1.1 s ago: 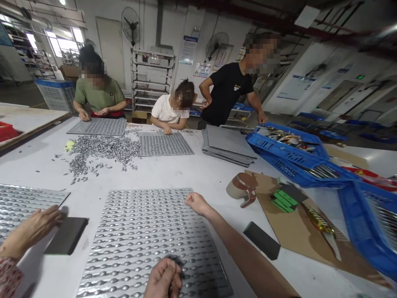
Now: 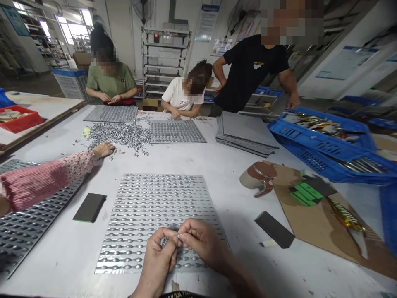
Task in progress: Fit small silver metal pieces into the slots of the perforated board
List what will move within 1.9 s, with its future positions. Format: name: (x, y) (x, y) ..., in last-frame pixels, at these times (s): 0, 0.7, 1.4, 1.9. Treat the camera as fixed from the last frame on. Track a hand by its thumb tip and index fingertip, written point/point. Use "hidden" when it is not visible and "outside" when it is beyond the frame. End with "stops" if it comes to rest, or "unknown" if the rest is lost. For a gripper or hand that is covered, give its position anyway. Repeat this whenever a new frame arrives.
right hand: (181, 237)/(181, 239) (185, 236)/(182, 242) (190, 236)/(188, 240) (183, 238)/(183, 240)

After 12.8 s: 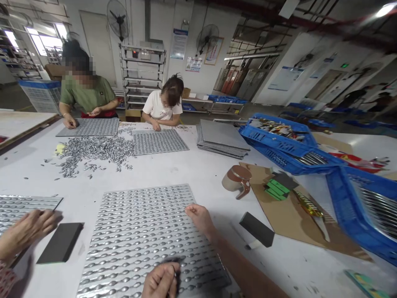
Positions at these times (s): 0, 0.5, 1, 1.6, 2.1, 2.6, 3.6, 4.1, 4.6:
handful of small silver metal pieces: hidden hidden hidden hidden hidden (168, 296) hidden hidden outside
right hand: (188, 210)/(187, 215) (188, 211)/(187, 212) (187, 210)/(187, 213) (185, 210)/(188, 214) (184, 233)/(185, 238) (191, 217)/(193, 224) (174, 295)/outside outside (191, 255)/(188, 257)

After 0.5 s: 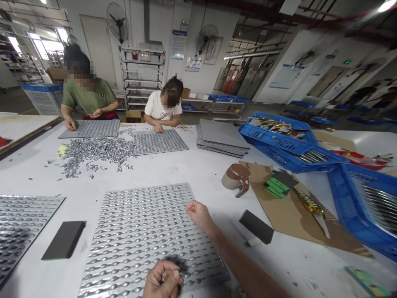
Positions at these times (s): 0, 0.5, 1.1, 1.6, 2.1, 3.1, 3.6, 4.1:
handful of small silver metal pieces: hidden hidden hidden hidden (168, 290) hidden hidden (174, 295)
right hand: (188, 209)/(187, 211) (188, 209)/(187, 211) (185, 209)/(188, 212) (184, 231)/(185, 235) (191, 215)/(193, 222) (174, 290)/outside outside (191, 251)/(188, 253)

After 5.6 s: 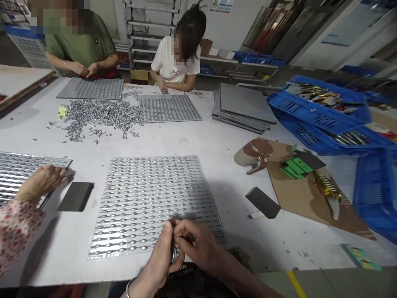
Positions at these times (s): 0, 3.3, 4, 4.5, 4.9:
handful of small silver metal pieces: (176, 252) (176, 242) (171, 242) (173, 247) (177, 257)
left hand: (170, 218)/(185, 232) (174, 215)/(179, 223) (176, 221)/(173, 227) (175, 219)/(181, 225) (184, 249)/(172, 227)
right hand: (180, 237)/(180, 242) (192, 216)/(188, 213) (194, 192)/(199, 199) (189, 213)/(191, 222) (181, 244)/(182, 252)

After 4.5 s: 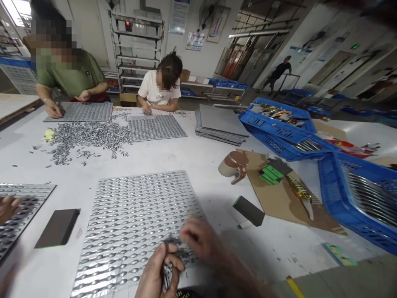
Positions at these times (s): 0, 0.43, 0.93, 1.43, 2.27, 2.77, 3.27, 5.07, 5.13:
handful of small silver metal pieces: (167, 275) (173, 286) (170, 280) (167, 275) (168, 275) (171, 283) (172, 276) hidden hidden
left hand: (167, 240)/(175, 248) (179, 275)/(166, 251) (176, 250)/(177, 266) (172, 246)/(174, 254) (173, 246)/(175, 254) (169, 246)/(175, 246) (175, 244)/(180, 259) unknown
right hand: (181, 232)/(185, 242) (176, 270)/(177, 279) (184, 258)/(177, 254) (191, 212)/(192, 218) (190, 212)/(192, 213) (172, 276)/(175, 284) (185, 248)/(184, 247) (183, 271)/(182, 278) (187, 258)/(186, 263)

